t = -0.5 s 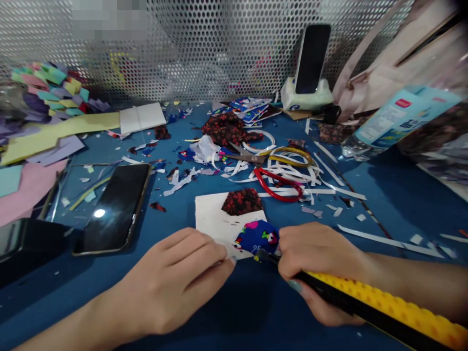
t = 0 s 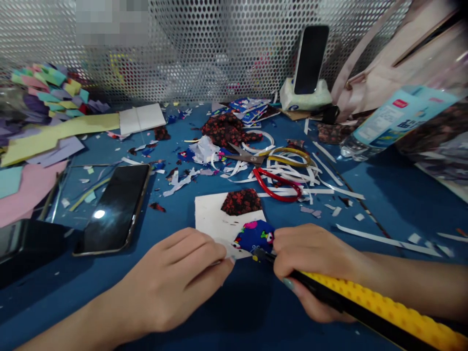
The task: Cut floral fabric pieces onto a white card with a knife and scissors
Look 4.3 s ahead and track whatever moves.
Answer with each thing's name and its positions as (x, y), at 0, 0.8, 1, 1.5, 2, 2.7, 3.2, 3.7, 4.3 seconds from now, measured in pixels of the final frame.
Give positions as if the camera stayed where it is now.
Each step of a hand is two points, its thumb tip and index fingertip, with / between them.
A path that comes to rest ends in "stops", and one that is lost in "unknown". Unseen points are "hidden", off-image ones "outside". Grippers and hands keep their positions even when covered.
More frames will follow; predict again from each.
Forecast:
white card with floral fabric patches: (232, 223) (226, 217) (220, 209) (227, 199) (235, 216) (215, 261) (191, 250) (192, 249) (163, 209)
yellow utility knife: (369, 305) (375, 231) (397, 242) (386, 271) (385, 282) (383, 308) hidden hidden (261, 285)
left hand: (223, 268)/(229, 266) (212, 264)/(221, 257) (206, 268)/(220, 263) (213, 260)/(227, 258) (169, 180)/(205, 169) (177, 186)/(270, 230) (133, 185)/(236, 210) (128, 189)/(238, 219) (64, 168)/(186, 166)
right hand: (289, 281)/(289, 288) (286, 196)/(292, 179) (285, 209)/(286, 197) (287, 227)/(295, 209) unknown

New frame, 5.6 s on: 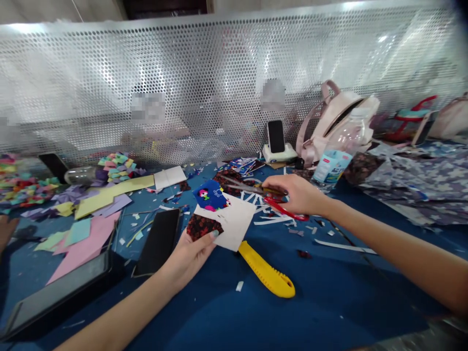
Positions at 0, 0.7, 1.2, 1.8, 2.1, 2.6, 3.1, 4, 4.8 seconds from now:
red-handled scissors: (267, 198) (264, 209) (263, 211) (261, 207) (259, 204) (262, 207) (265, 203) (257, 207) (254, 210)
left hand: (216, 230)/(208, 205) (221, 236)/(215, 220) (221, 236)/(215, 221) (220, 234)/(215, 219) (217, 228)/(211, 214) (217, 227)/(211, 210) (209, 217)/(202, 204) (206, 218)/(200, 206) (210, 224)/(202, 214)
right hand: (268, 201)/(264, 194) (259, 214)/(261, 210) (258, 213)/(261, 212) (255, 211)/(264, 214) (255, 215)/(263, 210) (254, 213)/(262, 208) (258, 211)/(267, 205) (250, 219)/(257, 208) (247, 218)/(252, 213)

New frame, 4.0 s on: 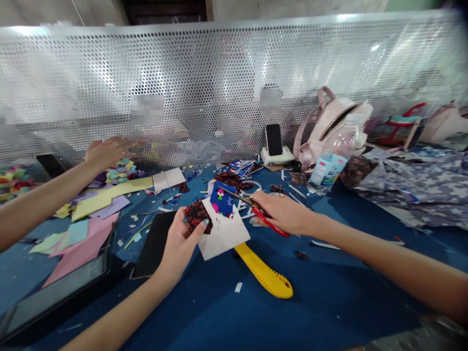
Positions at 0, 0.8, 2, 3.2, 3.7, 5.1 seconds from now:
white card with floral fabric patches: (219, 225) (223, 228) (218, 224) (202, 221) (200, 221) (205, 223)
left hand: (206, 219)/(199, 208) (210, 225)/(202, 216) (207, 220)/(201, 210) (192, 208)/(193, 197) (189, 207)/(194, 200) (196, 212)/(199, 201)
right hand: (249, 221)/(256, 210) (247, 219)/(251, 215) (248, 216)/(254, 217) (254, 218)/(265, 216) (252, 218)/(261, 213) (253, 213)/(260, 206)

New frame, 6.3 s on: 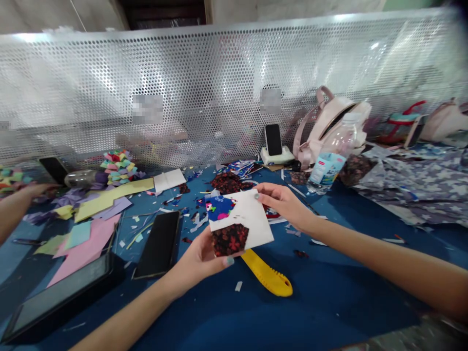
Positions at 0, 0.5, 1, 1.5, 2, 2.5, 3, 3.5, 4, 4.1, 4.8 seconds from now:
white card with floral fabric patches: (240, 222) (253, 233) (233, 208) (296, 253) (290, 264) (281, 270) (279, 263) (242, 287) (243, 266) stops
yellow utility knife: (264, 272) (264, 272) (264, 272) (264, 272) (264, 272) (264, 272) (264, 272) (264, 272) (258, 262) (256, 262) (270, 220)
small pale tape scrap: hidden hidden hidden hidden hidden hidden (188, 200) (196, 208) (202, 269) (197, 294) (238, 263)
left hand: (230, 255)/(230, 226) (230, 247)/(236, 240) (218, 228)/(223, 222) (191, 208)/(195, 197) (191, 209)/(191, 207) (199, 213)/(196, 212) (188, 200)/(187, 202) (194, 203)/(192, 206) (193, 260)/(196, 264) (191, 285)/(194, 292) (230, 255)/(238, 260)
right hand: (254, 198)/(252, 199) (255, 196)/(250, 200) (256, 194)/(251, 194) (283, 214)/(270, 215) (271, 233)/(265, 231) (270, 233)/(269, 231) (267, 218)/(263, 225) (248, 240)/(243, 245) (257, 276)/(235, 237) (264, 280)/(237, 241) (267, 239)/(259, 241)

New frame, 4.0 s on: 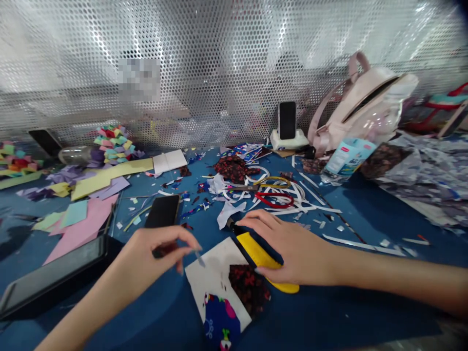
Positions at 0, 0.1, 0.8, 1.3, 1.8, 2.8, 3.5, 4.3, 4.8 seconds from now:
white card with floral fabric patches: (223, 288) (223, 288) (223, 288) (223, 288) (223, 288) (223, 288) (223, 288) (223, 288) (241, 252)
yellow utility knife: (262, 255) (260, 255) (277, 210) (277, 210) (277, 210) (277, 210) (277, 210) (277, 209) (287, 198)
small pale tape scrap: (200, 260) (195, 286) (241, 257) (242, 247) (241, 248) (241, 245) hidden hidden hidden
left hand: (191, 251)/(194, 255) (189, 276)/(191, 283) (233, 248)/(241, 254) (233, 248)/(237, 259) (232, 246)/(240, 256) (231, 238)/(240, 251) (225, 235)/(236, 249) (218, 252)/(233, 253) (230, 276)/(235, 243)
right hand: (260, 270)/(239, 227) (268, 275)/(240, 231) (275, 233)/(266, 235) (252, 246)/(248, 251) (252, 250)/(247, 253) (255, 246)/(247, 243) (254, 260)/(248, 260) (264, 210)/(259, 206) (277, 201)/(263, 192)

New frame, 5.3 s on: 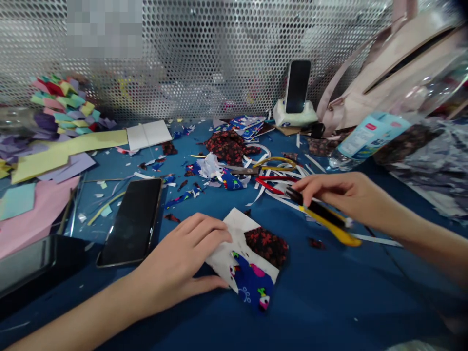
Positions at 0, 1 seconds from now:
yellow utility knife: (325, 217) (352, 224)
right hand: (308, 188)/(306, 204) (336, 205)/(313, 201)

